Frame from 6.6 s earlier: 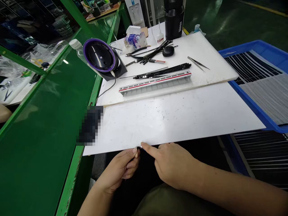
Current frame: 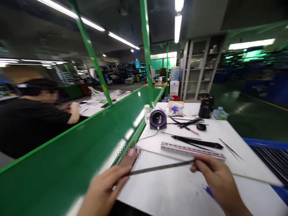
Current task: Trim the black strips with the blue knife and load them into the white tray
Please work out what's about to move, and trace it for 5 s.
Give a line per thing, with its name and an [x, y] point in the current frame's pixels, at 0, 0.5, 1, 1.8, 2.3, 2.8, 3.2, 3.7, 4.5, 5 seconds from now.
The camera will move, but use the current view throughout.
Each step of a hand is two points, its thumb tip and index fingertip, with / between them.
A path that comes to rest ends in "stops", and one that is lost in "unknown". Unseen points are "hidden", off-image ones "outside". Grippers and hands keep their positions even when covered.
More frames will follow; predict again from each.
thin black strip: [158, 168] [160, 164] [169, 177] [193, 147] [190, 147] [191, 148] [193, 148] [188, 150] [190, 150] [191, 151]
long white tray with red stripe: [193, 152] [193, 152] [193, 152] [191, 151] [190, 152] [192, 151] [193, 151] [187, 153] [187, 149] [189, 151]
right hand: [196, 166]/[194, 162] [197, 164]/[193, 156] [218, 177]/[213, 168] [231, 154]/[233, 152] [221, 151]/[222, 148] [221, 150]/[221, 147] [221, 151]/[220, 148] [217, 152]/[215, 150] [219, 154]/[220, 150] [219, 155]/[222, 152]

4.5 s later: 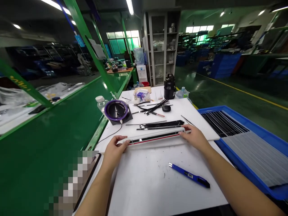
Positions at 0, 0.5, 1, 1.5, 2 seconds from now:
long white tray with red stripe: [154, 136] [156, 137] [156, 137] [154, 138] [145, 142]
left hand: [131, 140]/[126, 138] [131, 141]/[127, 139] [131, 140]/[127, 140] [130, 141]/[126, 136] [132, 148]/[128, 140]
right hand: [180, 132]/[182, 127] [181, 132]/[183, 129] [178, 132]/[183, 129] [166, 139]/[167, 128] [140, 146]/[142, 139]

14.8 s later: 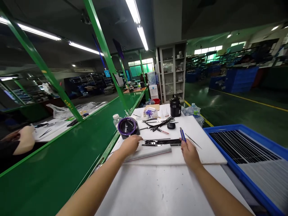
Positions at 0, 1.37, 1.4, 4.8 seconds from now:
blue utility knife: [184, 139] [182, 143] [182, 143] [181, 146]
thin black strip: hidden [154, 160] [154, 160] [166, 175]
left hand: [139, 143]/[141, 142] [134, 172]/[141, 171] [134, 172]/[141, 170] [80, 205]/[80, 198]
right hand: [181, 139]/[179, 140] [177, 143]/[174, 145] [177, 143]/[174, 145] [176, 150]/[178, 154]

